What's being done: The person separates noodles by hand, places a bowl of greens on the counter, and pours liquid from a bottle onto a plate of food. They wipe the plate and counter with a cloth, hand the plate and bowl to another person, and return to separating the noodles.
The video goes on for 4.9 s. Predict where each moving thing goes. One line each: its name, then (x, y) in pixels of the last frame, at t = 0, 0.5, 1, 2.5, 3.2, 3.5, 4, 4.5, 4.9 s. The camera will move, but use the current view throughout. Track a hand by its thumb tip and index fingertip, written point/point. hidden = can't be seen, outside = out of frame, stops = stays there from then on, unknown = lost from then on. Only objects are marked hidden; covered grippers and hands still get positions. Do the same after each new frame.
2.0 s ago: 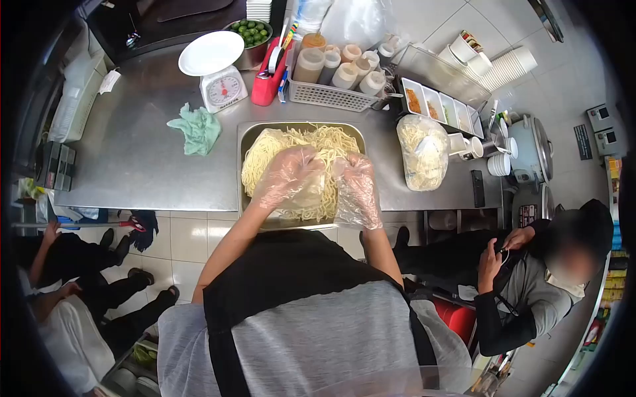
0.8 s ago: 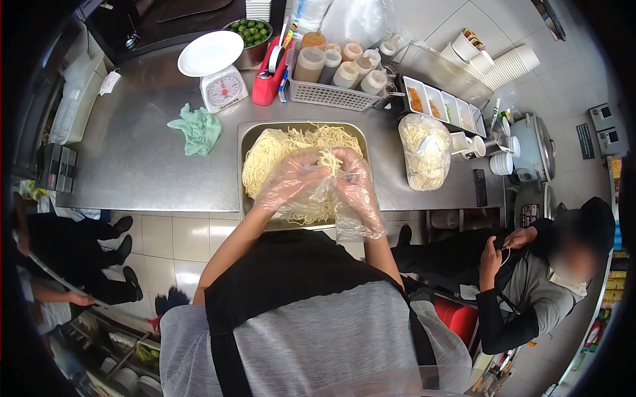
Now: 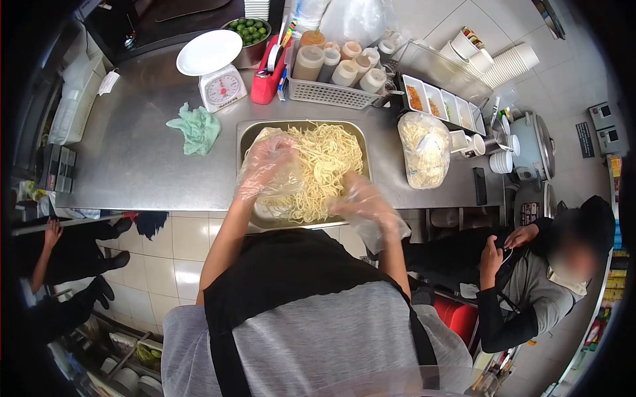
left hand: (293, 154)/(293, 149) (317, 178)/(322, 145) (309, 173)/(316, 153) (328, 198)/(330, 188) (329, 176)/(321, 176) (315, 159)/(314, 156) (327, 180)/(329, 168) (327, 178)/(326, 171) (315, 162)/(312, 160)
right hand: (338, 200)/(345, 170) (335, 186)/(328, 167) (326, 169)/(332, 164) (345, 156)/(344, 147) (333, 164)/(340, 147) (321, 187)/(325, 174) (333, 171)/(334, 171) (330, 172)/(329, 174) (343, 168)/(350, 169)

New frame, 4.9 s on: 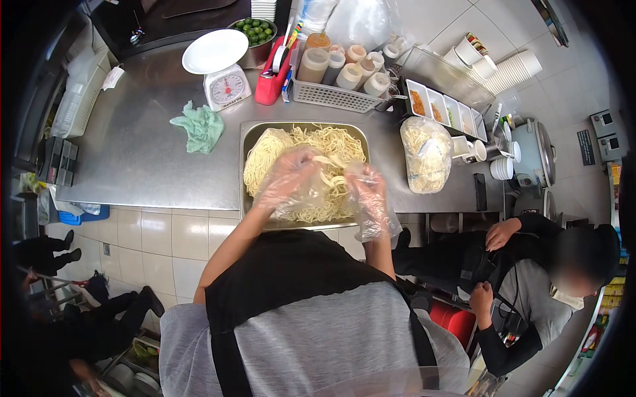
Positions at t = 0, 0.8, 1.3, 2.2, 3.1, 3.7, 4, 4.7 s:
left hand: (318, 164)/(316, 162) (310, 155)/(311, 147) (333, 188)/(325, 185) (304, 166)/(304, 156) (327, 185)/(320, 180) (320, 163)/(318, 158) (329, 184)/(322, 176) (301, 152)/(301, 148)
right hand: (346, 171)/(354, 172) (323, 188)/(328, 171) (332, 175)/(336, 165) (347, 174)/(350, 170) (336, 178)/(340, 175) (341, 182)/(343, 181) (335, 174)/(338, 169) (360, 173)/(359, 168)

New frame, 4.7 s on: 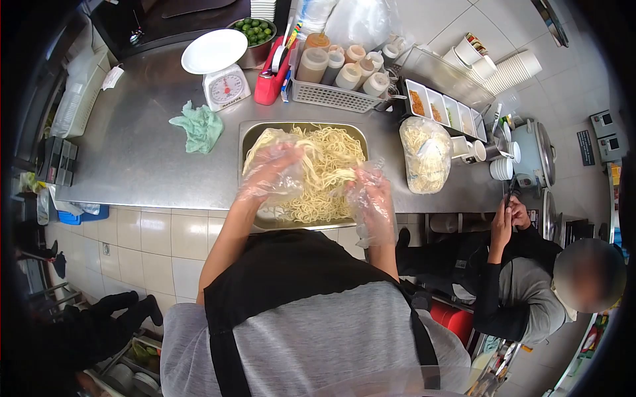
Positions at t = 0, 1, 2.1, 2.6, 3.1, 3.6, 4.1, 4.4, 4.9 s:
left hand: (300, 152)/(299, 148) (323, 179)/(321, 176) (322, 177)/(320, 169) (322, 168)/(317, 170) (272, 147)/(274, 145) (296, 131)/(294, 126) (322, 156)/(315, 154) (327, 180)/(323, 178) (331, 176)/(327, 171)
right hand: (359, 173)/(358, 168) (326, 181)/(329, 170) (351, 174)/(351, 171) (338, 178)/(340, 172) (375, 177)/(377, 174) (360, 173)/(372, 142) (344, 185)/(347, 171) (339, 171)/(335, 169) (338, 171)/(338, 169)

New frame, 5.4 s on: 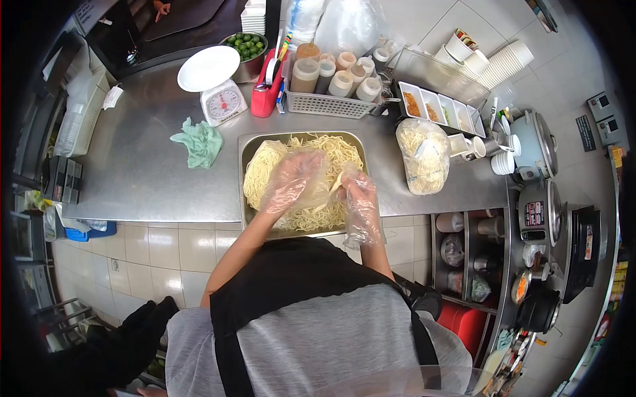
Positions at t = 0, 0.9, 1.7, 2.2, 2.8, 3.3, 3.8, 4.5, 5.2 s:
loose pile of yellow noodles: (326, 183) (325, 180) (320, 181) (317, 180) (322, 178) (330, 171) (337, 174) (331, 178) (356, 173)
left hand: (322, 166)/(323, 161) (311, 161)/(307, 165) (284, 179)/(286, 166) (283, 187)/(284, 173) (294, 186)/(294, 170) (327, 194)/(334, 164) (328, 191)/(338, 163) (312, 187)/(316, 156) (323, 203)/(326, 167)
right hand: (344, 178)/(344, 177) (348, 191)/(352, 189) (336, 185)/(337, 162) (345, 180)/(341, 152) (345, 198)/(346, 176) (340, 193)/(351, 167) (323, 221)/(341, 208) (346, 188)/(352, 167) (326, 208)/(335, 172)

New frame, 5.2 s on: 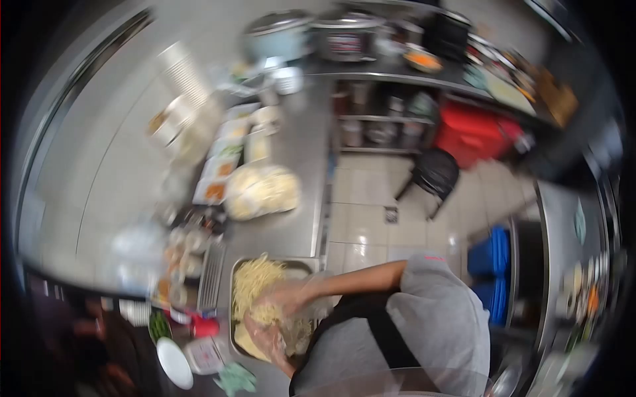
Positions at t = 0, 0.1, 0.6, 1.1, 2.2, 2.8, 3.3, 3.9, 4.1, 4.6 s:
loose pile of yellow noodles: (256, 288) (265, 284) (301, 291) (304, 288) (281, 281) (281, 291) (264, 295) (260, 308) (266, 313) (275, 338)
left hand: (279, 319)/(250, 309) (284, 319)/(257, 303) (342, 283)/(329, 255) (362, 284)/(350, 255) (345, 281)/(327, 252) (322, 288)/(297, 262) (275, 333)/(242, 311) (253, 297)/(247, 292) (241, 291)/(247, 283) (244, 288)/(249, 278)
right hand: (284, 315)/(255, 304) (287, 317)/(261, 304) (274, 311)/(259, 291) (278, 307)/(263, 287) (265, 296)/(251, 279) (272, 311)/(256, 296) (273, 296)/(266, 288) (284, 318)/(257, 301) (260, 318)/(243, 300) (240, 328)/(234, 317)

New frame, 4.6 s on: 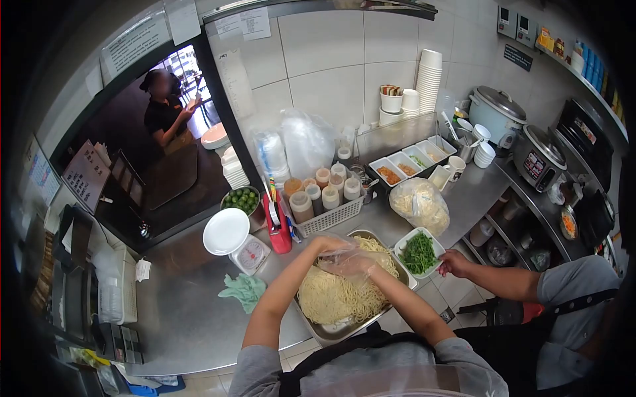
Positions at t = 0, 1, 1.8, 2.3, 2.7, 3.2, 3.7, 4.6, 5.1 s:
white square bowl of greens: (419, 253) (419, 253) (439, 251) (350, 272) (223, 333) (201, 331) stops
light green cloth: (243, 292) (243, 292) (243, 292) (243, 292) (243, 292) (240, 290) (220, 296) (200, 302) (215, 286)
left hand: (353, 249)/(358, 249) (342, 259)/(339, 250) (296, 291)/(293, 281) (276, 322)/(275, 310) (196, 347)/(207, 345) (181, 344)/(195, 344) (181, 333)/(179, 328) (179, 325)/(179, 321) (171, 321)/(173, 316)
right hand: (324, 269)/(323, 258) (453, 227)/(446, 223) (464, 248)/(460, 247) (385, 255)/(377, 249) (240, 323)/(239, 323) (248, 300)/(245, 291) (204, 294)/(201, 292) (187, 307)/(183, 306) (225, 213)/(224, 202)

